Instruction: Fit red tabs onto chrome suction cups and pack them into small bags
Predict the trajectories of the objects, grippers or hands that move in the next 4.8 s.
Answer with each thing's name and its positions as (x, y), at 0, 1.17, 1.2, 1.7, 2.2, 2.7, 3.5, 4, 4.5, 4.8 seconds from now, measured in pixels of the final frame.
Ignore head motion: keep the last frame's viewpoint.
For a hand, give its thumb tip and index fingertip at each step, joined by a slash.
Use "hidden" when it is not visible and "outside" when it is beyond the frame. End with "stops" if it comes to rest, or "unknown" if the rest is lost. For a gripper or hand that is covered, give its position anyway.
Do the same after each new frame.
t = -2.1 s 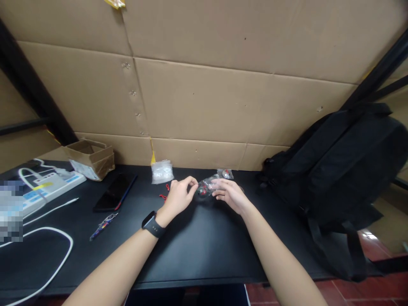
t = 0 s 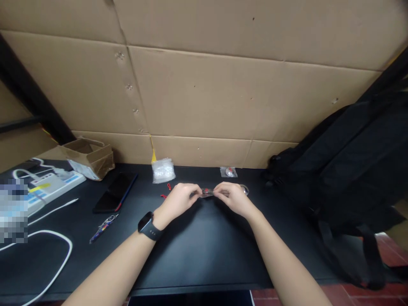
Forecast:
small bag with chrome suction cup inside: (207, 193) (208, 200) (208, 200) (206, 201) (207, 199) (207, 200) (208, 172) (212, 172) stops
red tab: hidden hidden hidden hidden hidden hidden hidden (171, 188) (185, 180) (195, 189)
left hand: (201, 196)/(204, 197) (202, 199)/(208, 196) (203, 200)/(208, 197) (198, 200)/(201, 200) (199, 193)/(203, 192) (194, 192)/(199, 191) (160, 185)/(162, 178) (171, 188)/(173, 187) (185, 182)/(189, 178) (197, 188)/(196, 187)
right hand: (214, 194)/(213, 197) (214, 198)/(208, 196) (213, 200)/(207, 197) (216, 200)/(211, 201) (212, 200)/(209, 193) (210, 206)/(207, 194) (215, 173)/(212, 170) (245, 194)/(242, 182) (243, 194)/(238, 188) (238, 190)/(236, 182)

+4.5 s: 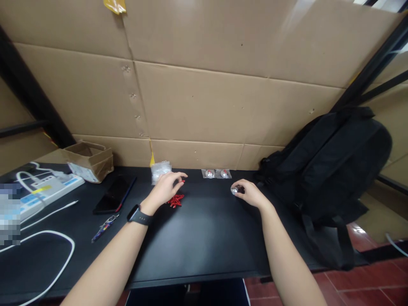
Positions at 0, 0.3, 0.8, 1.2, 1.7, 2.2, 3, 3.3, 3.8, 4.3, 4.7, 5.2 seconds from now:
chrome suction cup: (237, 190) (235, 184) (207, 187) (206, 190) (205, 189) (204, 188) (202, 188) (204, 190) (202, 193) (203, 195) (202, 196) (205, 198)
red tab: (184, 180) (193, 188) (203, 188) (202, 187) (200, 188) (201, 189) (202, 188) (201, 190) (204, 194) (204, 195) stops
left hand: (183, 182)/(187, 179) (195, 187)/(194, 186) (203, 189)/(202, 189) (203, 189)/(205, 186) (204, 190)/(205, 190) (203, 189)/(203, 190) (203, 186)/(204, 190) (203, 189)/(203, 192) (206, 202)/(207, 189) (206, 204)/(207, 192) (205, 203)/(206, 192) (206, 203)/(207, 197)
right hand: (237, 193)/(232, 188) (232, 189)/(231, 182) (209, 192)/(209, 181) (208, 193)/(208, 182) (207, 195)/(209, 182) (206, 196)/(209, 182) (207, 191)/(204, 190) (207, 191)/(205, 192) (207, 194)/(206, 196) (207, 195)/(206, 197) stops

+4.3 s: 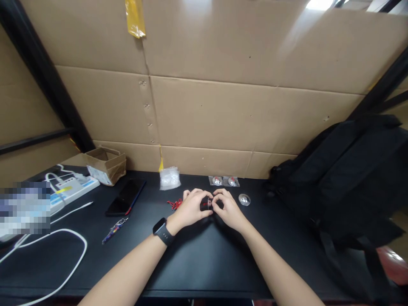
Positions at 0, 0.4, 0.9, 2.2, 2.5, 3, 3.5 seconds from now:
chrome suction cup: (244, 199) (244, 199) (244, 199) (244, 199) (244, 198) (213, 194) (210, 198)
red tab: hidden hidden hidden hidden (189, 197) (209, 197) (207, 197)
left hand: (212, 213)/(214, 200) (212, 212)/(213, 200) (212, 212)/(213, 206) (187, 200)/(186, 203) (189, 195)/(189, 198) (209, 197)/(210, 196) (210, 198)/(212, 197)
right hand: (214, 203)/(213, 205) (217, 203)/(216, 206) (216, 202)/(216, 204) (245, 204)/(241, 197) (246, 202)/(241, 195) (216, 201)/(216, 187) (210, 206)/(212, 190)

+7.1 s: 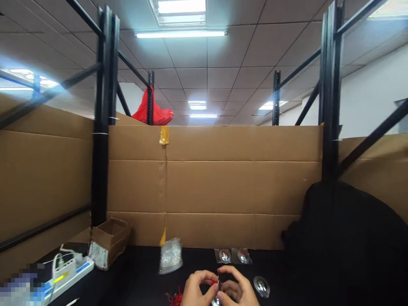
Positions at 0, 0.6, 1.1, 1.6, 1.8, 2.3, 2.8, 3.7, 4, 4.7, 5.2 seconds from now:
chrome suction cup: (216, 302) (216, 302) (216, 302) (216, 302) (216, 302) (216, 302) (217, 297) outside (214, 303) (214, 284) (214, 290)
chrome suction cup: (218, 281) (217, 287) (217, 290) (219, 291) (216, 287) (223, 290) (229, 291) outside outside (226, 294) (221, 287)
red tab: (214, 281) (214, 285) (215, 287) (215, 288) (219, 289) (224, 290) (233, 288) hidden hidden hidden (228, 284)

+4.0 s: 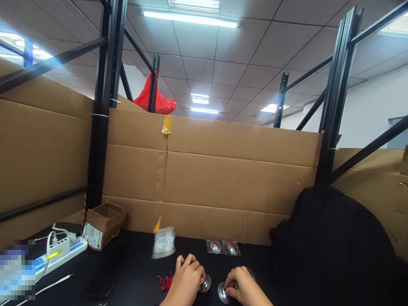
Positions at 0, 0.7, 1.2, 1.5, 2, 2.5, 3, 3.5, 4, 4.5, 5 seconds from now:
chrome suction cup: (205, 283) (207, 267) (207, 272) (208, 271) (210, 271) (210, 268) (214, 269) (213, 270) (216, 265) (224, 253) (223, 259)
chrome suction cup: (224, 292) (216, 277) (212, 270) (213, 269) (211, 271) (211, 269) (215, 269) (213, 270) (217, 266) (226, 254) (225, 260)
red tab: hidden hidden hidden hidden hidden (208, 261) (209, 269) (207, 272) (210, 267) (219, 256) (218, 261)
red tab: hidden hidden (219, 268) (219, 267) (217, 267) (216, 269) (219, 270) (219, 271) (221, 267) (230, 255) (229, 261)
small clear plastic bag: hidden hidden hidden hidden hidden hidden (166, 236) (166, 236) (168, 231) (202, 267) (199, 269)
left hand: (207, 277)/(205, 279) (200, 263)/(204, 265) (202, 268)/(206, 270) (205, 268)/(208, 271) (206, 267)/(208, 269) (207, 268)/(209, 270) (164, 254)/(173, 243) (166, 247)/(172, 245) (169, 235)/(171, 232) (203, 273)/(204, 273) (203, 287)/(209, 277)
right hand: (231, 291)/(227, 292) (222, 270)/(221, 275) (219, 268)/(218, 273) (219, 266)/(217, 270) (215, 267)/(213, 262) (211, 284)/(211, 257) (213, 282)/(213, 258) (212, 283)/(213, 259) (215, 278)/(216, 254) (223, 266)/(225, 247) (221, 271)/(223, 253)

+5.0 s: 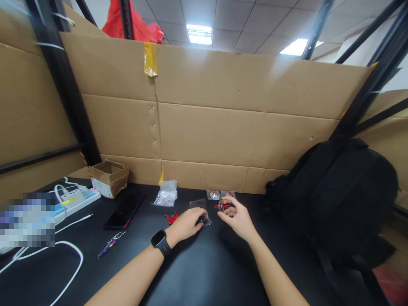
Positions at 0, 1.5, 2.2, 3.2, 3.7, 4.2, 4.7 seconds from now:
chrome suction cup: (222, 206) (209, 221) (210, 221) (214, 212) (205, 219) stops
chrome suction cup: (223, 206) (210, 220) (211, 219) (214, 210) (206, 217) stops
red tab: (227, 207) (209, 216) (210, 214) (215, 207) (205, 214) stops
small clear plastic bag: (200, 212) (194, 204) (192, 204) (195, 208) (193, 206) (195, 206) (196, 203)
left hand: (203, 223)/(209, 217) (203, 213)/(205, 218) (196, 218)/(202, 218) (199, 220)/(202, 218) (197, 217)/(202, 216) stops
right hand: (219, 213)/(222, 201) (209, 224)/(209, 220) (209, 226)/(209, 221) (214, 217)/(214, 211) (207, 225)/(205, 219) (207, 225)/(209, 224) (206, 225)/(207, 224)

